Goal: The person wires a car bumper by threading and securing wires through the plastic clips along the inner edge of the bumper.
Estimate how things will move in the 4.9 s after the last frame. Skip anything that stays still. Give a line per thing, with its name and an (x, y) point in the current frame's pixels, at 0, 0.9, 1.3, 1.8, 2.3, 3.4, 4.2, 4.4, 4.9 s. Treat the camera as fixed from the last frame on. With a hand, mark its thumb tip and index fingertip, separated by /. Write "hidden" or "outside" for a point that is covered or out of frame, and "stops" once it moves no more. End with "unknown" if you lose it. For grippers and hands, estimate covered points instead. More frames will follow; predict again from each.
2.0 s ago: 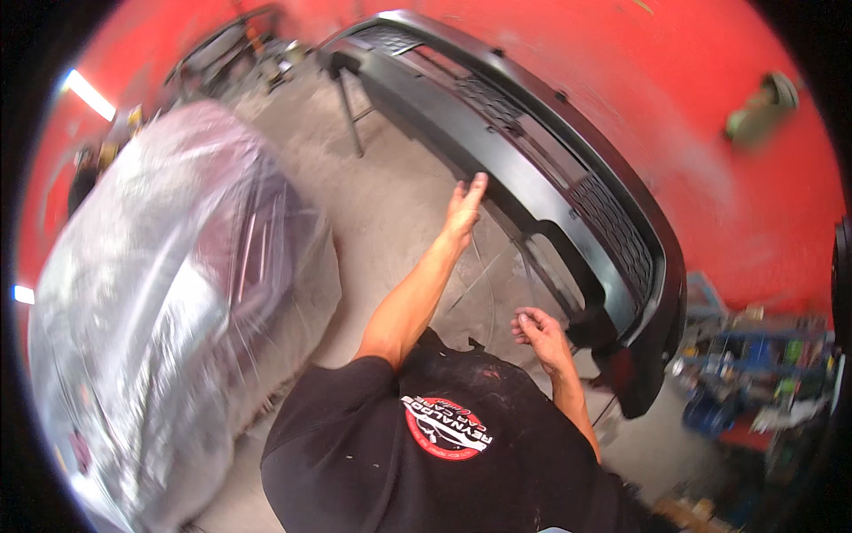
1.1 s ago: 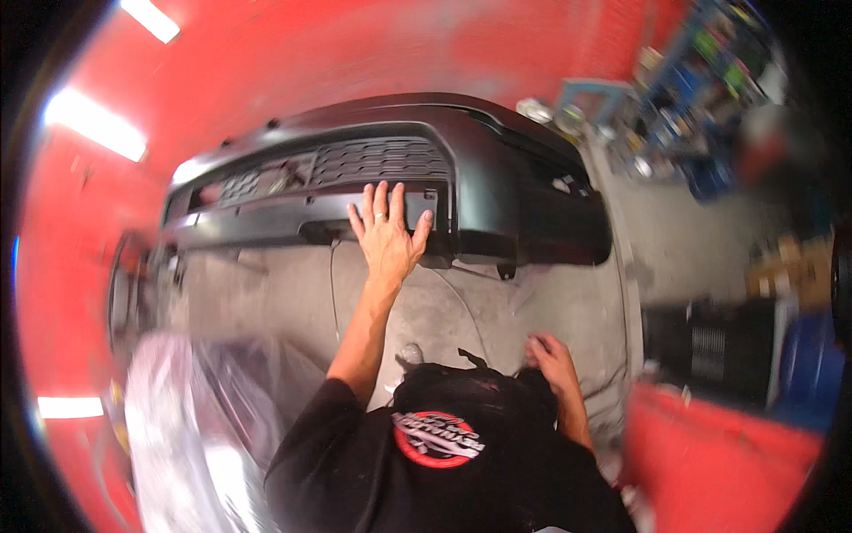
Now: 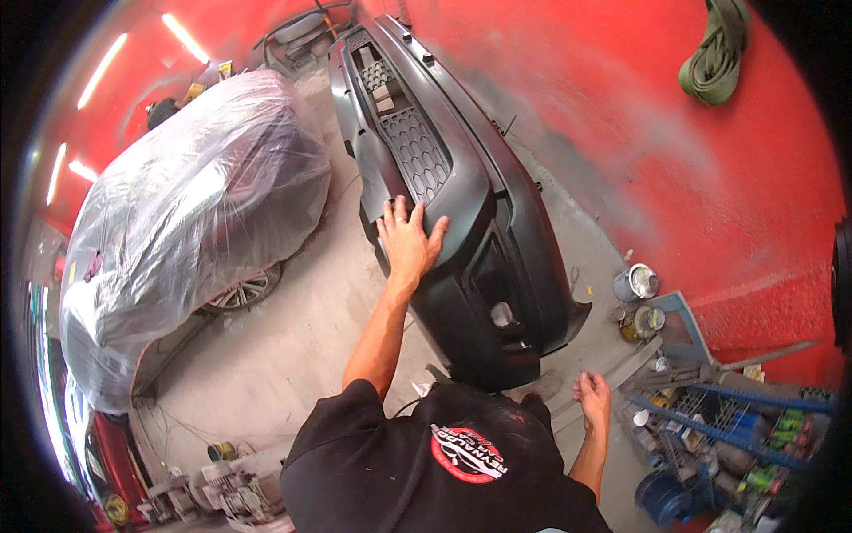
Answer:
left hand: (443, 222)/(414, 198) (576, 244)/(566, 234) (537, 186)/(538, 185) (486, 166)/(484, 160) (482, 173)/(480, 170) (481, 179)/(481, 176) (478, 184)/(477, 187) (483, 187)/(483, 190) (521, 99)/(521, 106)
right hand: (584, 374)/(582, 372) (650, 253)/(643, 248) (583, 143)/(578, 144) (493, 144)/(490, 149) (499, 157)/(502, 163) (510, 159)/(511, 166) (510, 141)/(500, 149) (514, 127)/(505, 134) (498, 94)/(497, 102)

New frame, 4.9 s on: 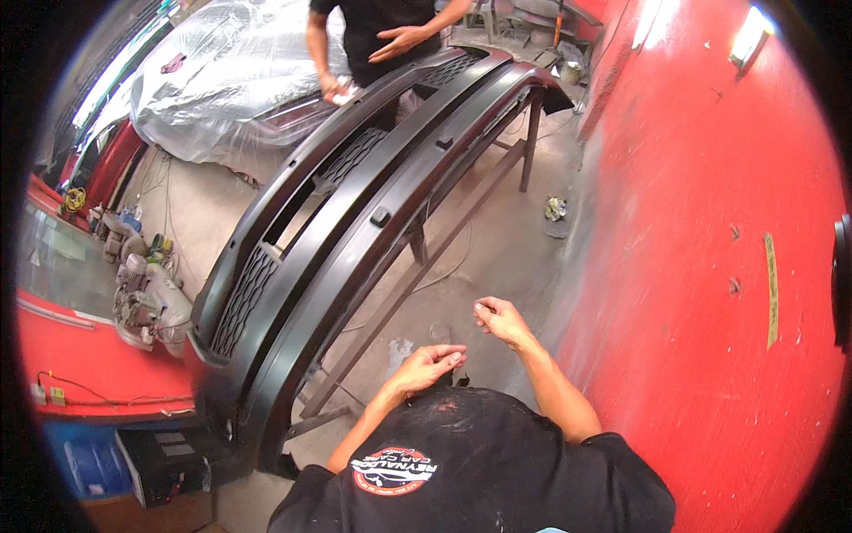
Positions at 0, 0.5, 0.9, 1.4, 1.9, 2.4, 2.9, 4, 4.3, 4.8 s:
silver tie wire: hidden hidden (530, 116) (524, 116) (528, 112) (531, 121) (527, 118) (513, 129) stops
left hand: (458, 356)/(465, 354) (522, 186)/(528, 196) (525, 134)/(536, 135) (518, 148)/(517, 152) (525, 141)/(531, 142) (518, 128)/(523, 126) (517, 135)/(521, 135) (513, 138)/(510, 140) (508, 137)/(503, 134) (510, 144)/(501, 154)
right hand: (477, 309)/(476, 310) (537, 163)/(540, 165) (529, 115)/(531, 108) (524, 118)/(524, 110) (535, 114)/(529, 108) (538, 112)/(534, 111) (537, 102)/(534, 100) (530, 121)/(521, 115) (523, 119)/(517, 117) (524, 106)/(518, 98)

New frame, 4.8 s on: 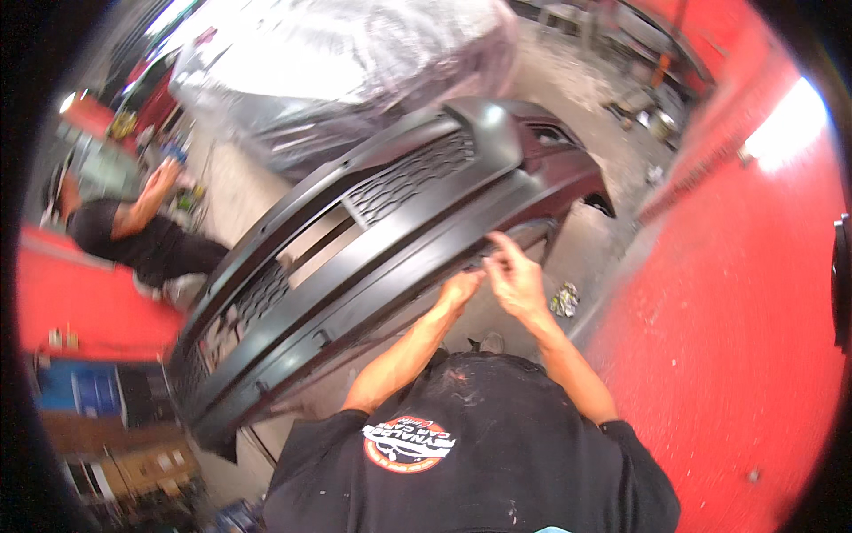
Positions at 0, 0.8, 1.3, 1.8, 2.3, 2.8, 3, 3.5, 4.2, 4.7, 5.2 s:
dark tie wire: hidden hidden (256, 447) (256, 447) (256, 447) (256, 447) (256, 447) (266, 429) (255, 446) stops
silver tie wire: (485, 260) (491, 284) (486, 294) (437, 335) (400, 339) (366, 341) (376, 344) (367, 329) (362, 330) (366, 345) (368, 343)
left hand: (485, 272)/(479, 271) (379, 318)/(393, 317) (407, 339)/(411, 325) (400, 446)/(405, 455) (335, 453)/(336, 450) (374, 462)/(380, 460) (330, 454)/(335, 454) (273, 416)/(277, 410) (223, 416)/(238, 407) (213, 409)/(224, 400) (235, 431)/(246, 419)
right hand: (492, 260)/(492, 240) (500, 274)/(497, 276) (493, 293)/(492, 294) (447, 339)/(450, 329) (365, 433)/(371, 422) (371, 343)/(395, 329) (380, 338)/(394, 328) (370, 319)/(379, 314) (369, 321)/(372, 326) (375, 341)/(378, 338) (380, 350)/(383, 347)

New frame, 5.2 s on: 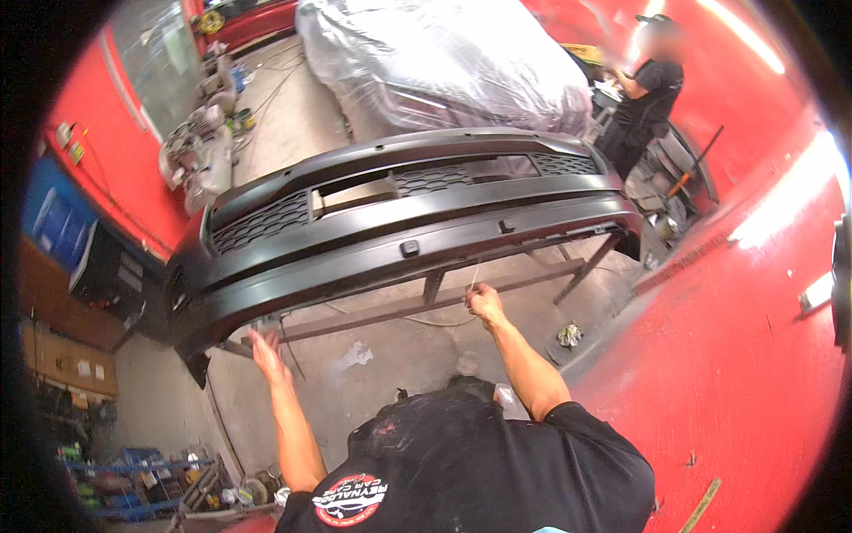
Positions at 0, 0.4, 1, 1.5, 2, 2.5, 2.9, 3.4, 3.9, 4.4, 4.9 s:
silver tie wire: (475, 274) (468, 287) (477, 314) (477, 314) (477, 314) (477, 314) (477, 314) (477, 314) hidden hidden hidden
left hand: (249, 336)/(258, 334) (358, 433)/(359, 440) (352, 398)/(352, 401) (363, 421)/(361, 431) (343, 408)/(343, 414) (274, 429)/(279, 436) (257, 424)/(257, 422) (242, 413)/(243, 419) (202, 427)/(206, 431) (173, 347)/(178, 350) (160, 332)/(161, 336)
right hand: (468, 293)/(467, 293) (462, 313)/(463, 315) (480, 363)/(484, 360) (518, 416)/(519, 415) (486, 382)/(487, 379) (437, 417)/(441, 414) (437, 432)/(441, 429) (424, 431)/(429, 428) (323, 462)/(328, 461) (282, 487)/(285, 485) (225, 446)/(226, 449)

